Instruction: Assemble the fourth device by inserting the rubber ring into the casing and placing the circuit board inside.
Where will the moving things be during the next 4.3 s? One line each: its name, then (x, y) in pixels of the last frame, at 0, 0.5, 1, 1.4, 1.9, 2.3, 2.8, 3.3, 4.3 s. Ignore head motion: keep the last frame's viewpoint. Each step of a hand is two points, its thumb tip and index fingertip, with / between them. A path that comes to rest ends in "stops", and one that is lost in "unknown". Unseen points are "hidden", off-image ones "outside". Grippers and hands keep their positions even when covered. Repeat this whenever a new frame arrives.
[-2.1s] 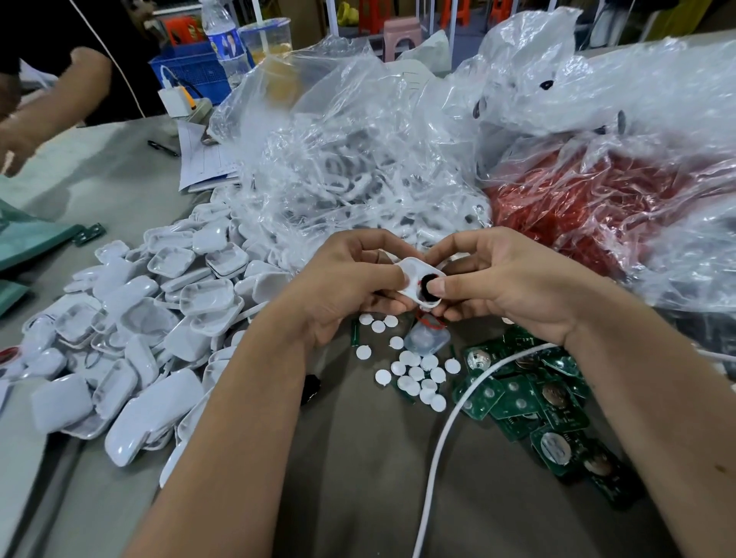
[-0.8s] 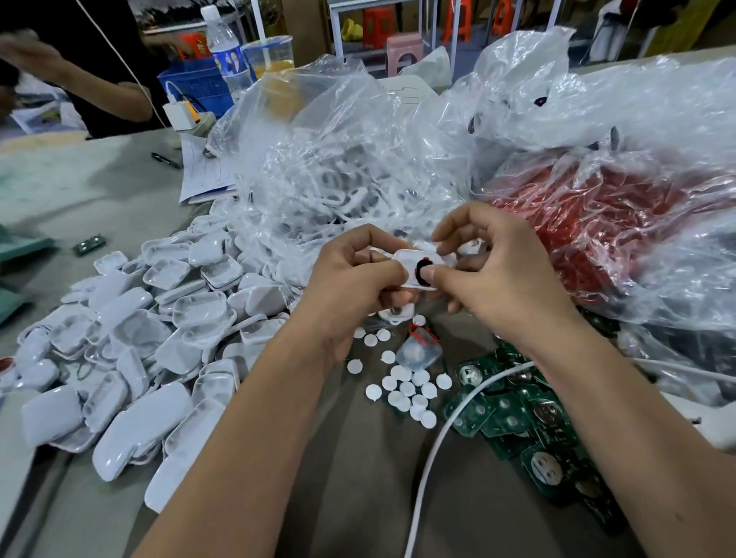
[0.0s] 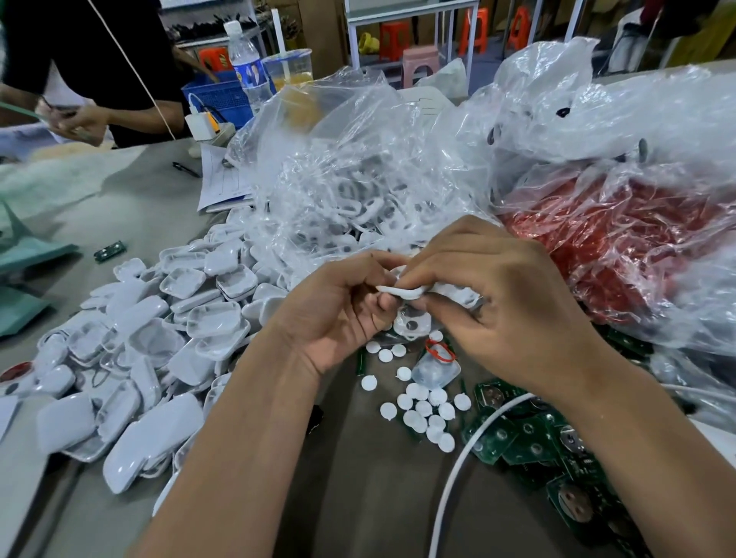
white front casing with black button: (403, 291) (420, 234) (430, 245) (436, 249) (428, 238) (423, 238) (409, 241) (425, 246) (449, 281)
translucent rubber insert: hidden hidden hidden hidden (534, 335) (534, 343) (478, 247) (494, 217) (452, 277)
left hand: (395, 288)/(404, 269) (423, 234)/(437, 236) (415, 239)/(446, 242) (424, 239)/(445, 239) (407, 234)/(448, 224) (425, 248)/(441, 217) (425, 266)/(413, 215) (426, 252)/(437, 223) (438, 256)/(477, 275)
right hand: (415, 301)/(407, 284) (430, 245)/(434, 239) (424, 255)/(450, 256) (444, 236)/(449, 239) (529, 229)/(534, 262) (513, 320)/(523, 325) (500, 232)/(498, 228) (515, 212)/(499, 208) (457, 258)/(468, 246)

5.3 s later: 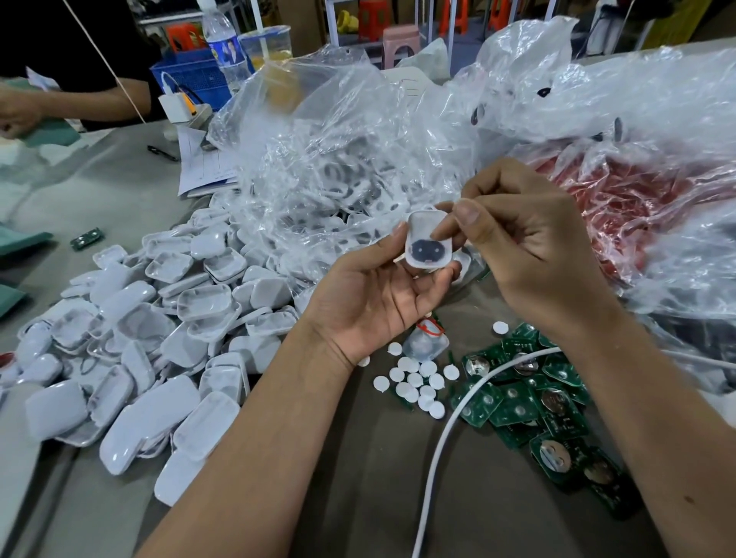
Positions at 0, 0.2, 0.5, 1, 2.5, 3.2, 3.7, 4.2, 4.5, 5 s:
white front casing with black button: (428, 240) (425, 235) (424, 232) (422, 231) (411, 222) (418, 229) (420, 229) (409, 223) stops
translucent rubber insert: (428, 239) (425, 233) (423, 231) (422, 230) (411, 222) (418, 228) (419, 228) (409, 222) stops
green circuit board with coin cell: (480, 364) (480, 364) (480, 364) (480, 364) (480, 364) (480, 364) (480, 364) (480, 364) (480, 366) (453, 293)
left hand: (419, 231)/(451, 230) (414, 231)/(446, 213) (407, 233)/(441, 214) (404, 232)/(435, 214) (396, 222)/(427, 208) (400, 225)/(428, 213) (404, 224)/(428, 218) (395, 222)/(424, 210) (399, 224)/(418, 213) (393, 223)/(415, 211)
right hand: (456, 206)/(437, 232) (450, 212)/(439, 231) (443, 215)/(427, 245) (444, 215)/(426, 242) (466, 197)/(435, 209) (444, 216)/(426, 238) (452, 208)/(427, 232) (451, 326)/(466, 333) (466, 360)/(476, 354) (463, 291)/(457, 283)

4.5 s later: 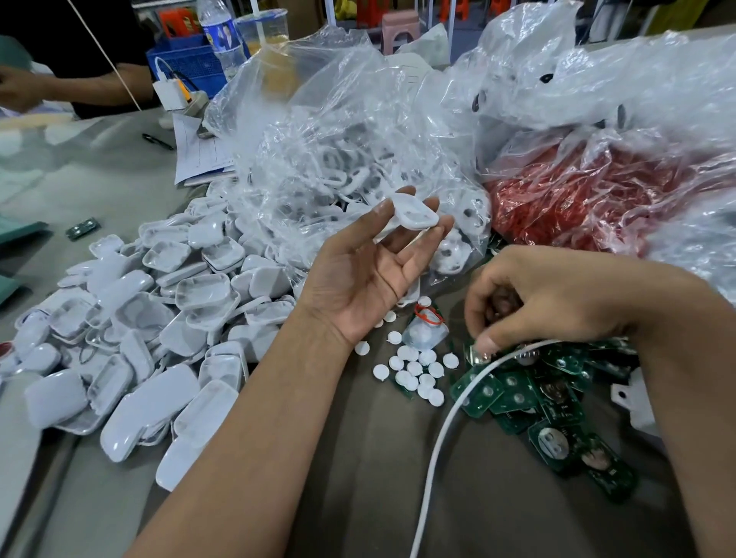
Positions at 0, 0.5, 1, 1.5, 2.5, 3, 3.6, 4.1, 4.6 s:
white front casing with black button: (413, 212) (408, 210) (418, 222) (428, 215) (445, 226) (442, 226) (438, 229) (441, 235) (439, 236)
translucent rubber insert: (413, 211) (408, 209) (419, 221) (428, 213) hidden hidden hidden hidden hidden
green circuit board with coin cell: (480, 354) (454, 281) (491, 221) (481, 189) (455, 220) (447, 224) (441, 229) (445, 234) (443, 237)
left hand: (400, 211)/(419, 201) (394, 211)/(416, 199) (429, 246)/(426, 203) (433, 245)/(426, 203) (454, 260)/(433, 221) (454, 259)/(438, 219) (450, 261)/(434, 220) (447, 266)/(440, 222) (442, 268)/(439, 225)
right hand: (466, 349)/(476, 342) (464, 279)/(458, 271) (492, 213)/(472, 203) (493, 181)/(491, 171) (464, 204)/(470, 202) (449, 211)/(463, 203) (446, 229)/(445, 215) (444, 242)/(448, 223) (444, 245)/(450, 230)

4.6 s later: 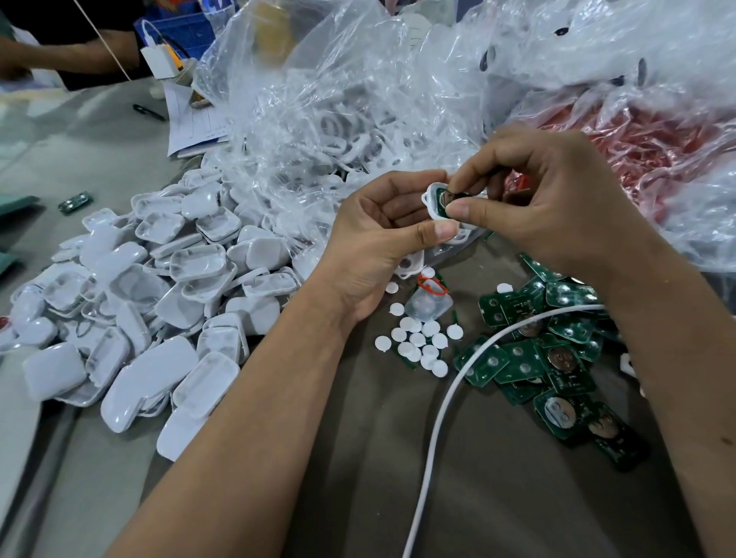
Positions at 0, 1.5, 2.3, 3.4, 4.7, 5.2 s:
white front casing with black button: (444, 202) (441, 194) (443, 195) (438, 194) (443, 192) (451, 187)
left hand: (447, 236)/(444, 191) (423, 188)/(456, 183) (426, 190)/(455, 188) (412, 182)/(448, 189) (435, 190)/(465, 171) (446, 190)/(467, 169)
right hand: (449, 212)/(455, 195) (444, 193)/(446, 169) (443, 194)/(453, 177) (440, 194)/(453, 175) (447, 198)/(442, 148) (457, 185)/(452, 150)

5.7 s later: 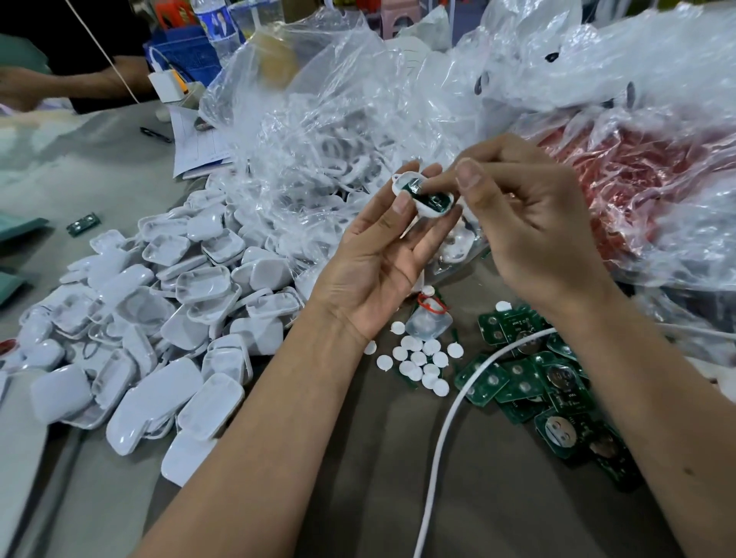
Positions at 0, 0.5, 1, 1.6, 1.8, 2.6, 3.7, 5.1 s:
white front casing with black button: (423, 194) (420, 200) (371, 159) (248, 149) (240, 147) (364, 175) (435, 203) (446, 216)
green circuit board with coin cell: (428, 196) (425, 202) (374, 156) (247, 144) (241, 142) (368, 175) (437, 203) hidden
white back cover: hidden hidden hidden hidden (268, 319) (429, 213) (471, 183) (448, 212)
left hand: (411, 201)/(425, 177) (414, 206)/(419, 179) (367, 162)/(377, 151) (231, 143)/(245, 140) (223, 143)/(239, 138) (352, 180)/(363, 157) (442, 239)/(426, 190) (460, 243)/(434, 203)
right hand: (460, 168)/(434, 178) (454, 174)/(426, 182) (437, 185)/(424, 182) (315, 325)/(275, 288) (309, 331)/(280, 311) (447, 218)/(444, 208) (489, 191)/(481, 173) (455, 201)/(465, 200)

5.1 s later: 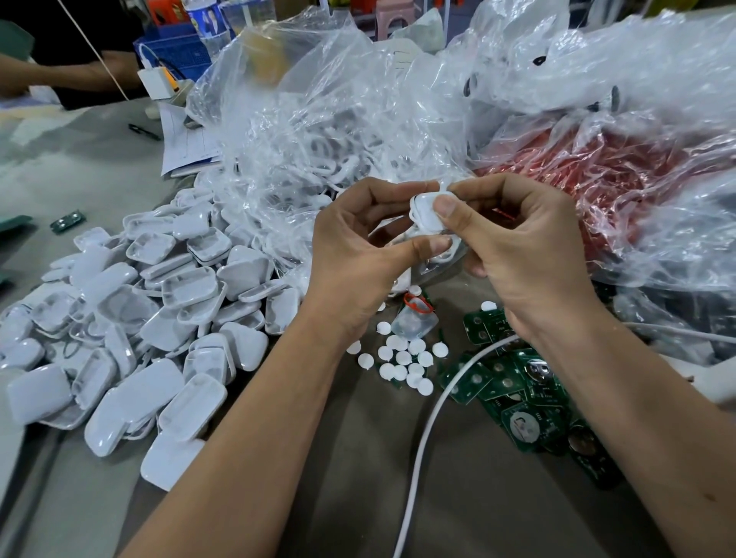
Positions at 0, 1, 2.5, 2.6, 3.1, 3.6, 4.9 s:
white front casing with black button: (431, 215) (446, 213) (440, 213) (439, 211) (438, 202) (446, 201) (429, 230)
white back cover: (434, 212) (447, 208) (440, 209) (439, 207) (438, 198) (446, 198) hidden
left hand: (445, 243)/(419, 203) (439, 230)/(431, 219) (423, 214)/(417, 217) (425, 209)/(418, 215) (424, 212)/(414, 217) (425, 217)/(420, 225) (405, 208)/(415, 224)
right hand: (440, 201)/(451, 200) (445, 204)/(457, 189) (445, 206)/(456, 196) (444, 208)/(459, 194) (448, 208)/(461, 191) (454, 190)/(468, 177) (441, 207)/(426, 224)

